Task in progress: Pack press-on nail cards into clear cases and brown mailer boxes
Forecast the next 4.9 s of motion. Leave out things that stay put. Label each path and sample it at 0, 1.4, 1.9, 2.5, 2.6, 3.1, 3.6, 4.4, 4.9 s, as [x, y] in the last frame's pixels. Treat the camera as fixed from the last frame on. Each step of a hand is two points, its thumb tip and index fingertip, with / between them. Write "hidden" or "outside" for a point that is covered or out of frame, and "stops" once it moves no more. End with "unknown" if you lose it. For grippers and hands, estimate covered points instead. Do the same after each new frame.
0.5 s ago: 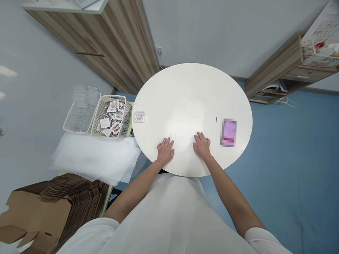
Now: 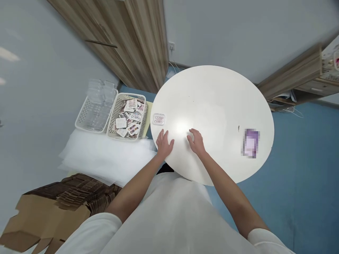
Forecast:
white foam wrapping sheet: [192, 131] [192, 131] [192, 131] [195, 131] [195, 132] [197, 132] [197, 133] [197, 137] [198, 134]
clear case with nail card: [158, 119] [203, 147] [201, 148] [201, 148] [201, 148] [200, 150] [199, 151] hidden hidden
left hand: [173, 141]/[169, 131] [197, 158]/[200, 149] [199, 165]/[201, 154] [189, 163]/[192, 164] [188, 163]/[190, 164] [185, 152]/[186, 149] [186, 150]/[191, 145] [194, 165]/[197, 159] [200, 154]/[199, 151]
right hand: [189, 136]/[189, 131] [212, 162]/[209, 152] [208, 169]/[206, 161] [207, 171]/[206, 167] [207, 175]/[207, 167] [215, 163]/[213, 163] [212, 159]/[211, 154] [201, 167]/[202, 161] [207, 156]/[205, 153]

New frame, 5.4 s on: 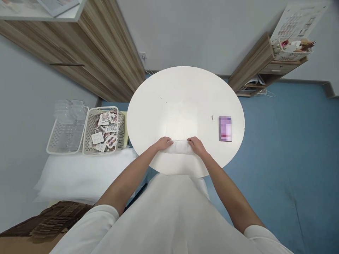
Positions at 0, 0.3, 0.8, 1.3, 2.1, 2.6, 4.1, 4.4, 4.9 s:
white foam wrapping sheet: [181, 134] [182, 134] [181, 136] [181, 148] [180, 146] [180, 147] [182, 146] [182, 149] [178, 151]
left hand: [173, 143]/[171, 145] [172, 143]/[170, 140] [178, 155]/[179, 146] [179, 167]/[179, 161] [167, 151]/[162, 152] [174, 154]/[173, 145] [180, 154]/[181, 145] [180, 159]/[183, 149] [173, 160]/[170, 149]
right hand: [190, 142]/[187, 141] [192, 143]/[190, 139] [185, 155]/[183, 148] [186, 167]/[185, 162] [193, 147]/[192, 144] [186, 155]/[185, 150] [192, 149]/[199, 142] [194, 151]/[195, 151] [187, 156]/[185, 151]

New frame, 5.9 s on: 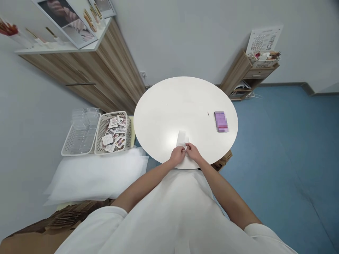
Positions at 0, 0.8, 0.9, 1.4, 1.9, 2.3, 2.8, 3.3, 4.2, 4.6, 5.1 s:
white foam wrapping sheet: [182, 143] [183, 142] [183, 142] [183, 151] [184, 145] [186, 144] [183, 144] [146, 129] [141, 126] stops
left hand: [184, 153]/[185, 152] [183, 153]/[184, 147] [183, 152]/[183, 146] [182, 157]/[185, 151] [180, 147]/[178, 142] [181, 148]/[181, 143] [178, 148]/[176, 142] [144, 140]/[142, 133] [143, 139]/[137, 134] unknown
right hand: [187, 150]/[184, 146] [186, 156]/[182, 145] [185, 158]/[182, 145] [187, 157]/[183, 153] [188, 144]/[186, 138] [190, 151]/[190, 144] [187, 149]/[187, 144] [151, 134]/[151, 130] [150, 134]/[151, 126] [155, 150]/[154, 147] [114, 183]/[115, 180]

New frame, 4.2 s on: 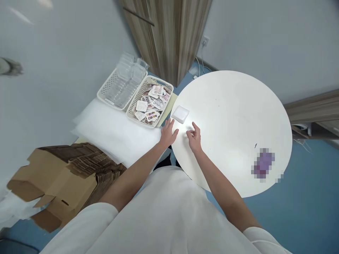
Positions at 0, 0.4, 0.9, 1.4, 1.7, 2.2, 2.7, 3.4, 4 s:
brown cardboard mailer box: [50, 185] [50, 185] [50, 185] [49, 197] [51, 195] [42, 199] [36, 200] [47, 192] [137, 154]
right hand: [189, 132]/[193, 123] [184, 152]/[182, 146] [138, 166]/[138, 159] [96, 188]/[88, 180] [89, 188]/[86, 178] [80, 198]/[77, 188] [84, 208]/[86, 189] [82, 190]/[82, 169] [173, 156]/[171, 143]

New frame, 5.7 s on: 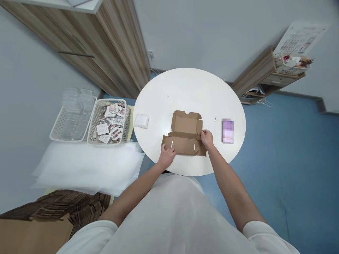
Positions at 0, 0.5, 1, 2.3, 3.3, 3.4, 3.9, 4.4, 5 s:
brown cardboard mailer box: [185, 135] [188, 142] [188, 141] [177, 147] [175, 148] [176, 147] [176, 148] [179, 147] [180, 148]
left hand: [171, 154]/[175, 156] [173, 156]/[177, 157] [177, 154]/[185, 141] [162, 154]/[160, 151] [160, 154]/[161, 150] [161, 154]/[161, 149] [167, 167]/[168, 142] [170, 167]/[169, 142] [173, 168]/[171, 145]
right hand: [202, 133]/[200, 134] [206, 145]/[205, 147] [204, 141]/[203, 142] [181, 164]/[183, 146] [177, 170]/[181, 147] [178, 169]/[181, 147] [180, 168]/[184, 147] [194, 156]/[193, 152] [192, 159]/[192, 156]

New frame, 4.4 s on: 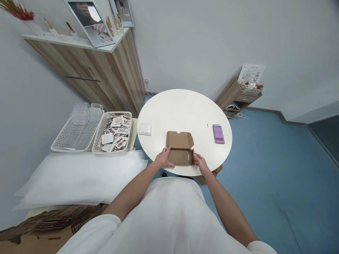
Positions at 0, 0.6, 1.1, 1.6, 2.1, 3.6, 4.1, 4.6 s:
white foam wrapping sheet: [145, 129] [145, 129] [145, 129] [145, 129] [145, 129] [159, 137] [192, 141] [193, 142]
brown cardboard mailer box: [180, 148] [181, 150] [185, 147] [191, 138] [192, 134] stops
left hand: [174, 167]/[171, 146] [177, 168]/[173, 148] [181, 164]/[172, 150] [184, 155]/[182, 144] [184, 156]/[177, 146] [155, 140]/[154, 139] [189, 146]/[188, 141] [192, 149]/[190, 144]
right hand: [194, 155]/[192, 153] [192, 159]/[192, 158] [194, 158]/[197, 156] [201, 152]/[200, 149] [203, 151]/[205, 145] [164, 138]/[166, 137] [197, 145]/[196, 142] [197, 148]/[194, 143]

